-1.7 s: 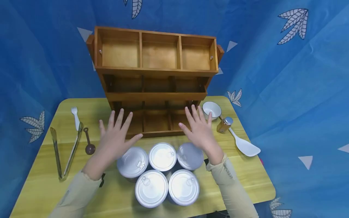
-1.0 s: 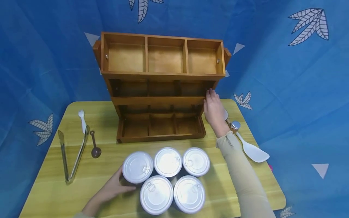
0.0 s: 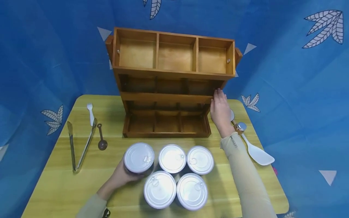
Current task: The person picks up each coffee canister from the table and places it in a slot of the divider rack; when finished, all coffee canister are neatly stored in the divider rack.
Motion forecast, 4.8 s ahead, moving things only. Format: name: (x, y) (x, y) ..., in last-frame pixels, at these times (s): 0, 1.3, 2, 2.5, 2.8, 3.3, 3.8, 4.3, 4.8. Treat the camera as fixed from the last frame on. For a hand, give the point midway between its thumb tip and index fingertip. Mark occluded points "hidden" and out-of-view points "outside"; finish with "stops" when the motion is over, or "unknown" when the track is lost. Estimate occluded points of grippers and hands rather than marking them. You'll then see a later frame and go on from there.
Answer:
reddish-brown coffee canister: (139, 161) (141, 116) stops
dark brown coffee canister: (172, 160) (172, 160) (172, 160) (172, 160) (172, 160) (172, 160) (173, 160) (172, 160) (168, 147)
left hand: (141, 160) (142, 115) (143, 118) (142, 132) (157, 153) (168, 158) (170, 159) (170, 159) (169, 146)

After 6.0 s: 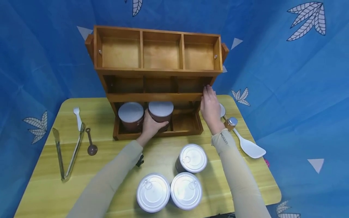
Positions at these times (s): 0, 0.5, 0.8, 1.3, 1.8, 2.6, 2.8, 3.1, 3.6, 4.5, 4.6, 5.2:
dark brown coffee canister: (191, 160) (191, 160) (191, 160) (191, 160) (191, 160) (194, 160) (193, 159) (191, 145) (190, 122) (189, 113) stops

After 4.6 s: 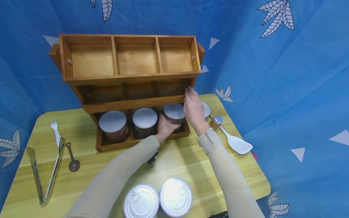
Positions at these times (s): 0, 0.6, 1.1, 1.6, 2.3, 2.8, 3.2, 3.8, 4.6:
tall blue coffee canister: (141, 203) (141, 203) (141, 203) (141, 203) (141, 201) (141, 201) (130, 189) (110, 157) (49, 81)
left hand: (173, 118) (172, 120) (154, 142) (119, 175) (138, 201) (141, 201) (130, 188) (109, 159) (64, 87)
right hand: (186, 94) (186, 93) (186, 93) (186, 93) (185, 93) (185, 93) (185, 94) (185, 93) (199, 105)

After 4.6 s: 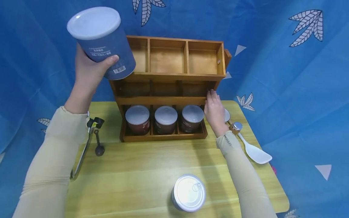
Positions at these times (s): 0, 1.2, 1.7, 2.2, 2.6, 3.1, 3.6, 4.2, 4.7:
tall blue coffee canister: (104, 44) (130, 30) stops
tall blue coffee canister: (189, 193) (189, 193) (189, 193) (189, 193) (189, 193) (180, 184) (179, 184) (175, 171) (171, 125)
left hand: (109, 46) (132, 35) (127, 49) (134, 114) (151, 150) (165, 168) (169, 169) (165, 158) (161, 113)

